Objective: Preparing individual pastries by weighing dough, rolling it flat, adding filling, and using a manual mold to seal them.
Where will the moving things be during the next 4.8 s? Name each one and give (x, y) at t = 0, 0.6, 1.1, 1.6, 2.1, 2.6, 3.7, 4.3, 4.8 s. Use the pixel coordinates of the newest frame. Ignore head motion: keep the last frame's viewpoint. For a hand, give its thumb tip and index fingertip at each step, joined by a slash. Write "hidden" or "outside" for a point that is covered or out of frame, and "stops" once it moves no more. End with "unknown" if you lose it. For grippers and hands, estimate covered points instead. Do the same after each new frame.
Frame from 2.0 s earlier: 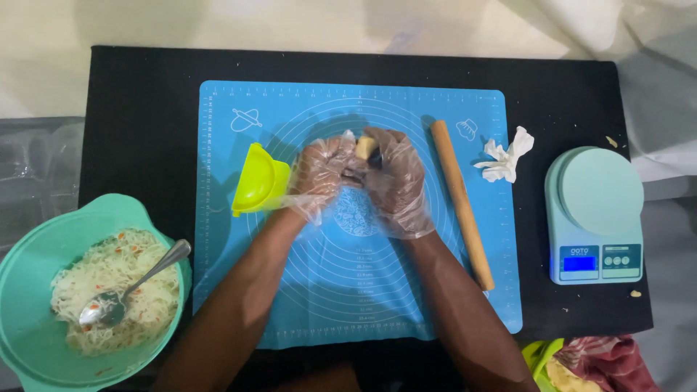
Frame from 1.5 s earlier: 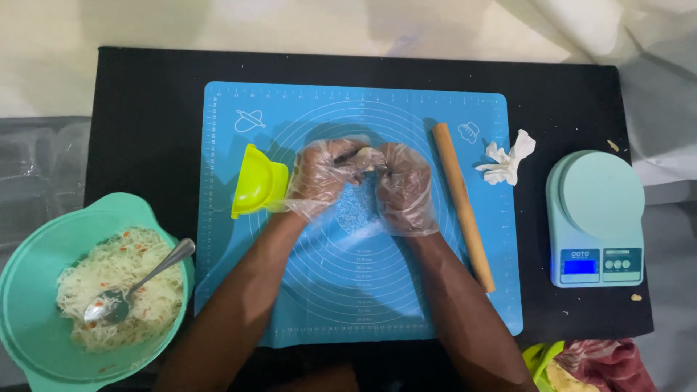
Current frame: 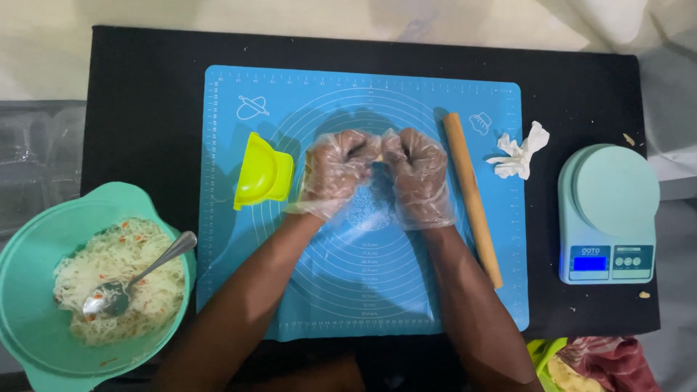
left hand: (367, 150)/(367, 133) (367, 140)/(365, 150) (373, 143)/(362, 162) (395, 153)/(380, 150) (374, 149)/(366, 152) (374, 148)/(365, 160) (387, 156)/(364, 171) (400, 145)/(385, 153) (369, 152)/(368, 159)
right hand: (391, 152)/(383, 162) (371, 149)/(367, 153) (370, 149)/(370, 141) (384, 155)/(382, 169) (374, 153)/(374, 158) (359, 165)/(375, 146) (391, 162)/(385, 173) (401, 142)/(403, 165) (371, 153)/(378, 152)

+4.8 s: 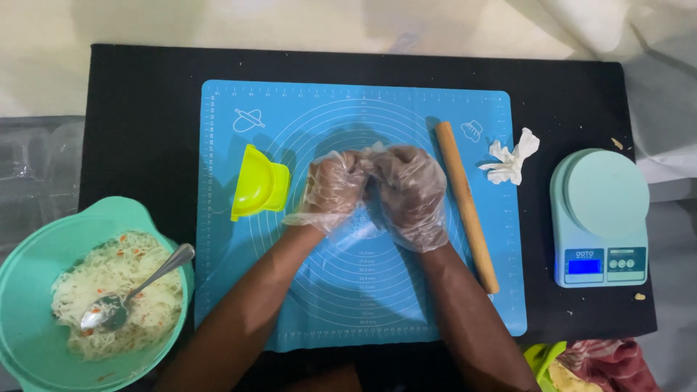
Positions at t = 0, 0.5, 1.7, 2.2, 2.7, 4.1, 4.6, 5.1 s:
small piece of dough: (368, 159) (363, 152) (373, 163) (370, 154) (378, 154) (380, 159) (370, 176) (377, 159)
left hand: (365, 162)/(364, 168) (360, 143)/(363, 153) (364, 146)/(367, 155) (372, 151)/(367, 149) (371, 156)/(364, 148) (372, 148)/(365, 148) stops
right hand: (366, 163)/(373, 161) (388, 150)/(384, 146) (377, 157)/(369, 159) (363, 159)/(365, 155) (366, 154)/(364, 154) (365, 162)/(369, 160) (375, 157)/(370, 159) (357, 160)/(361, 154)

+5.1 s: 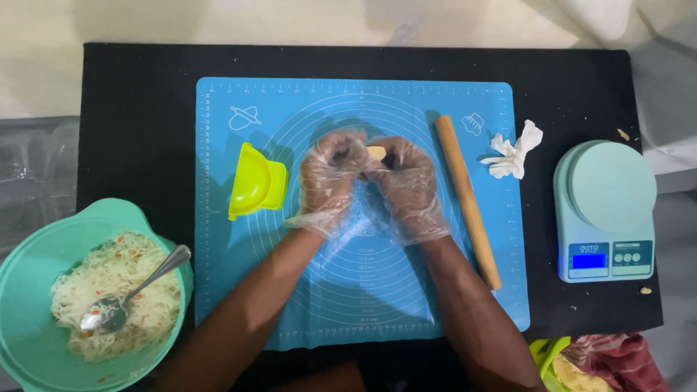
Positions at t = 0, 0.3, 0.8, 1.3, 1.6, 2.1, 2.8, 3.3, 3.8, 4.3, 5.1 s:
small piece of dough: (376, 154) (370, 160) (374, 148) (370, 160) (378, 144) (372, 201) hidden hidden (372, 175) hidden hidden
left hand: (366, 145)/(363, 147) (362, 146)/(360, 146) (368, 138)/(362, 140) (362, 143)/(360, 145) (349, 123)/(354, 120) (315, 159)/(295, 170) (394, 250)/(384, 201) (379, 236)/(370, 195) (384, 240)/(373, 197) (357, 236)/(356, 194) (379, 232)/(381, 194)
right hand: (356, 155)/(359, 149) (371, 155)/(368, 161) (366, 153)/(369, 153) (370, 146)/(368, 149) (389, 142)/(386, 140) (373, 184)/(378, 174) (356, 108)/(343, 84) (357, 108)/(340, 69) (380, 104)/(370, 69) (359, 116)/(343, 83) (364, 128)/(341, 78)

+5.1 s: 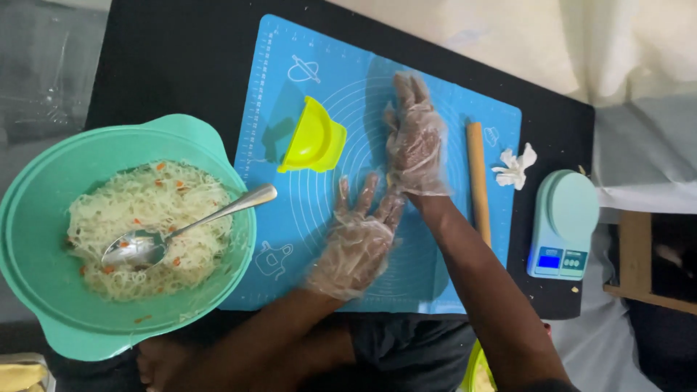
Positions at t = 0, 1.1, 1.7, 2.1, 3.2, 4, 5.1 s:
small piece of dough: hidden (399, 171) (409, 191) stops
wooden rolling pin: (480, 193) (480, 193) (488, 211) (426, 195) (419, 177) (419, 179) (414, 172)
lime green pastry mold: (314, 138) (314, 138) (280, 115) stops
left hand: (400, 231)/(412, 196) (370, 209)/(396, 184) (334, 171)/(308, 134) (414, 162)/(420, 121) (386, 122)/(396, 82) (397, 131)/(396, 92) (397, 207)/(409, 188)
right hand: (395, 128)/(397, 74) (418, 104)/(427, 75) (484, 218)/(486, 231) (450, 208)/(451, 199) (441, 165)/(441, 124) (433, 164)/(445, 133) (432, 150)/(439, 113)

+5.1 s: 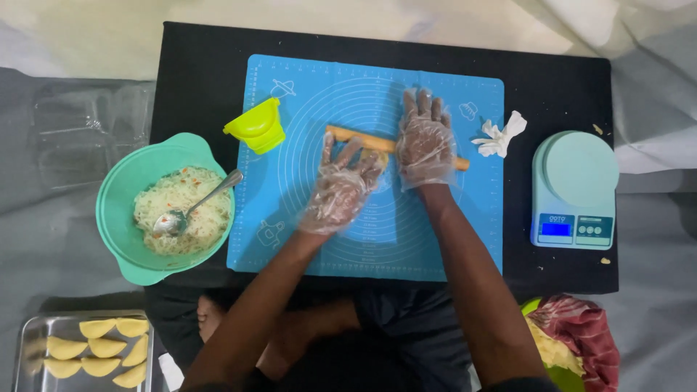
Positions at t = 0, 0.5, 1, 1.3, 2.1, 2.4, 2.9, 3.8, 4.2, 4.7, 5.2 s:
wooden rolling pin: (396, 148) (387, 143) (385, 159) (391, 158) (384, 165) (382, 167) (382, 175) (375, 197) (378, 215) (378, 184) (354, 166)
left hand: (377, 179)/(384, 160) (326, 169)/(334, 160) (373, 122)/(367, 87) (371, 126)/(363, 98) (379, 138)/(369, 86) (378, 137)/(370, 85) (378, 138)/(370, 85) (379, 138)/(371, 84) (369, 132)/(356, 85) (369, 208)/(366, 177) (374, 220)/(370, 181)
right hand: (407, 125)/(406, 90) (389, 144)/(398, 111) (383, 169)/(387, 153) (384, 160)/(385, 145) (382, 173)/(379, 151) (383, 176)/(377, 156) (382, 189)/(374, 166) (374, 210)/(365, 188) (378, 229)/(381, 210) (365, 194)/(384, 175) (364, 129)/(363, 116)

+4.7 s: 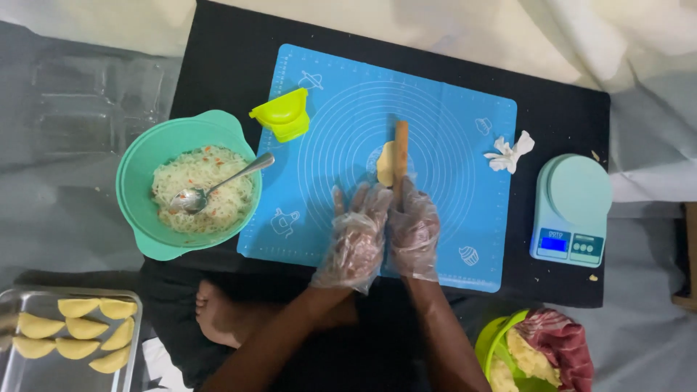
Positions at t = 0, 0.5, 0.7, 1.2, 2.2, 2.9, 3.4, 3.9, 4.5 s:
wooden rolling pin: (400, 187) (380, 169) (377, 160) (372, 161) (365, 165) (352, 160) (393, 173) (409, 186) (413, 185)
left hand: (384, 210)/(385, 179) (388, 223)/(389, 184) (385, 223)/(385, 180) (375, 216)/(375, 170) (363, 212)/(357, 166) (353, 203)/(348, 170) (385, 216)/(389, 186) (434, 159)/(441, 103) (429, 142)/(457, 124)
right hand: (384, 196)/(401, 179) (387, 132)/(386, 119) (373, 126)/(352, 94) (365, 115)/(349, 80) (324, 112)/(336, 61) (376, 190)/(374, 176) (377, 188)/(379, 180) (406, 206)/(416, 188) (409, 219)/(427, 190)

